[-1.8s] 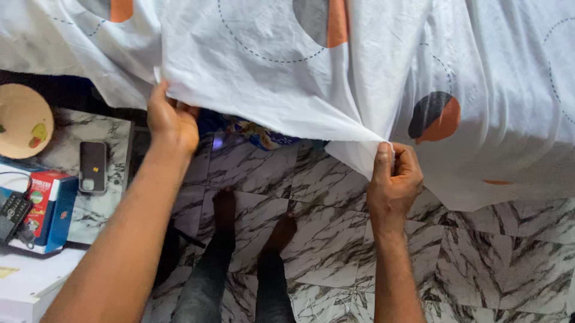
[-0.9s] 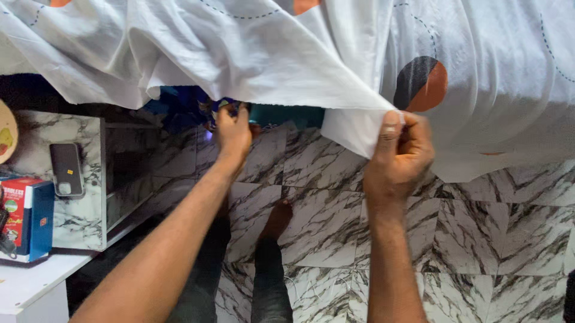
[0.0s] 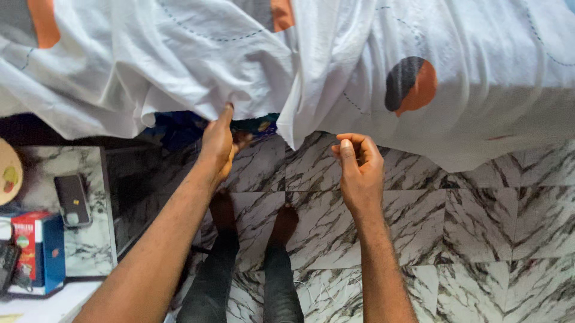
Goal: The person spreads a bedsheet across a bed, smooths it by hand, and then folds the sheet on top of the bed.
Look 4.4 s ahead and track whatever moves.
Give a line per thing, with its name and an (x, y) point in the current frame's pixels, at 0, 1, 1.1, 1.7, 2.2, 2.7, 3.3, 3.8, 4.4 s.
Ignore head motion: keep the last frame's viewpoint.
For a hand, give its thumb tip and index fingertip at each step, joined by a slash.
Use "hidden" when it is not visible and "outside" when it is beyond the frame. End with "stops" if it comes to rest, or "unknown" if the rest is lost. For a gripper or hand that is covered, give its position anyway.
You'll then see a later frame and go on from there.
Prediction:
white bedsheet with circle pattern: (296, 58) outside stops
left hand: (227, 105)/(241, 116) outside outside outside outside outside outside outside outside
right hand: (346, 142)/(339, 140) outside outside outside outside outside outside outside outside

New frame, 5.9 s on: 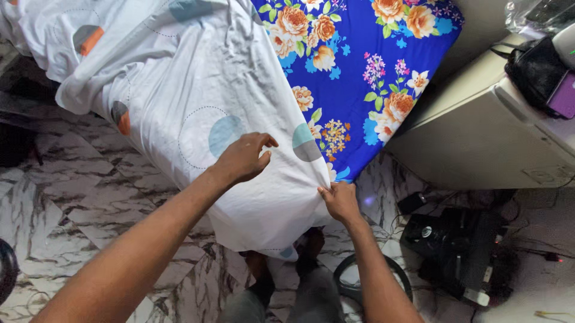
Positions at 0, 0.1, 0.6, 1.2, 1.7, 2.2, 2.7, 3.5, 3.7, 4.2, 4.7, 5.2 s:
white bedsheet with circle pattern: (153, 63) (155, 60) (162, 46) (205, 52) (233, 0) outside (217, 11) (221, 44) (221, 44) (221, 44) (252, 91) (251, 117)
left hand: (268, 154)/(272, 146) (270, 149)/(274, 141) (297, 129)/(309, 118) (311, 104)/(318, 95) (345, 1)/outside unknown
right hand: (319, 188)/(327, 192) (320, 185)/(330, 188) (315, 171)/(315, 167) (372, 134)/(364, 139) (413, 73)/(408, 76) (424, 50)/(425, 57) (420, 57)/(422, 58) (393, 95)/(389, 91) (359, 120)/(356, 114) (251, 179)/(254, 173) (248, 207)/(252, 200) (255, 232)/(259, 227)

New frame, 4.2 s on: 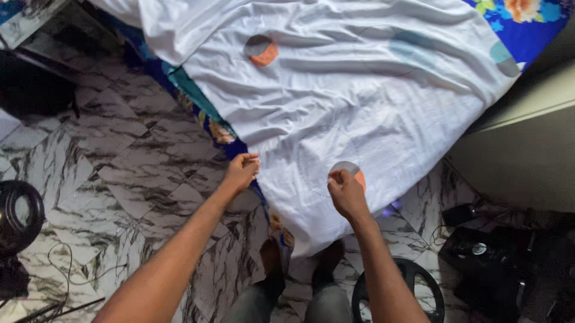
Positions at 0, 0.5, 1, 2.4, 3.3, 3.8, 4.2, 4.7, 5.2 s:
white bedsheet with circle pattern: (305, 58) (325, 87) (323, 114) (333, 141) (327, 135) (318, 125) (312, 122) (305, 111) (310, 109)
left hand: (258, 163)/(257, 156) (264, 189)/(248, 174) (273, 213)/(258, 206) (320, 236)/(321, 239) (287, 241)/(283, 244) (288, 223)/(276, 212) (274, 189)/(262, 187) (285, 209)/(280, 210) (292, 220)/(288, 221)
right hand: (333, 179)/(333, 173) (319, 210)/(321, 203) (318, 239)/(321, 234) (356, 261)/(350, 259) (352, 272)/(353, 266) (345, 254)/(351, 250) (298, 207)/(308, 198) (309, 236)/(317, 241) (313, 263)/(321, 259)

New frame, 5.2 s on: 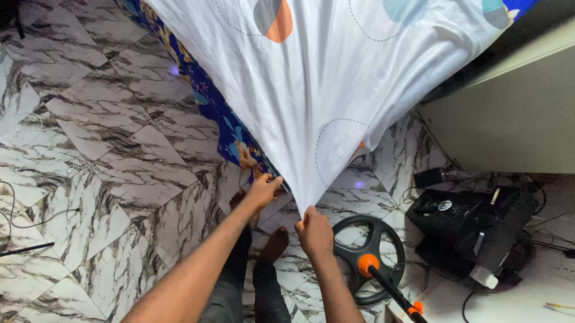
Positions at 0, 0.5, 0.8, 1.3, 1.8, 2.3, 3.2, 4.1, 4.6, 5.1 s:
white bedsheet with circle pattern: (314, 58) outside stops
left hand: (280, 179)/(275, 180) (196, 141)/(223, 130) outside/(14, 90) outside unknown
right hand: (299, 223)/(308, 219) (334, 192)/(326, 179) (330, 180)/(304, 150) (49, 51)/(64, 40) outside unknown

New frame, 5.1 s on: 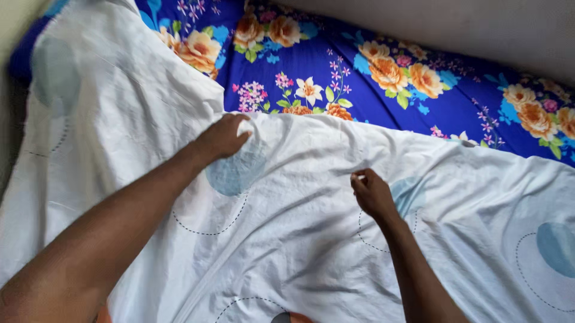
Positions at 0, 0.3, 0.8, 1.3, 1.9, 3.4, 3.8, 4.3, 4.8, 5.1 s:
white bedsheet with circle pattern: (296, 224) (297, 201) (297, 195) (297, 195) (282, 208) (311, 291) stops
left hand: (249, 135)/(247, 119) (247, 110)/(238, 89) (237, 95)/(235, 87) (229, 83)/(228, 78) (219, 107)/(212, 96) outside unknown
right hand: (354, 177)/(357, 176) (378, 126)/(383, 101) (380, 117)/(387, 114) (382, 103)/(389, 93) (329, 108)/(337, 100) outside unknown

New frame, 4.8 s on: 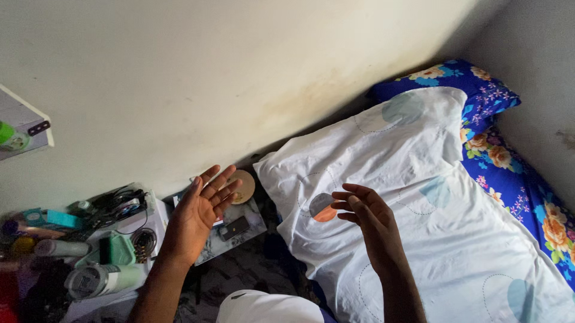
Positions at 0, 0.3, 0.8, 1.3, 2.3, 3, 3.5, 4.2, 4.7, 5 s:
white bedsheet with circle pattern: (422, 242) (422, 242) (422, 242) (422, 242) (367, 219) (361, 224) (365, 229) (357, 222) (358, 217) (363, 221)
left hand: (196, 179)/(221, 169) (147, 192)/(177, 178) (119, 228)/(148, 205) (188, 227)/(205, 207) (285, 139)/(285, 137) (310, 133)/(310, 118) (307, 144)/(307, 135) (286, 129)/(285, 104) (282, 129)/(278, 116) (284, 135)/(282, 118)
right hand: (355, 198)/(344, 187) (318, 204)/(310, 193) (312, 214)/(304, 203) (347, 205)/(335, 196) (326, 136)/(330, 117) (329, 136)/(327, 130) (345, 139)/(340, 134) (370, 123)/(379, 106) (376, 122)/(382, 118) (385, 130)/(392, 127)

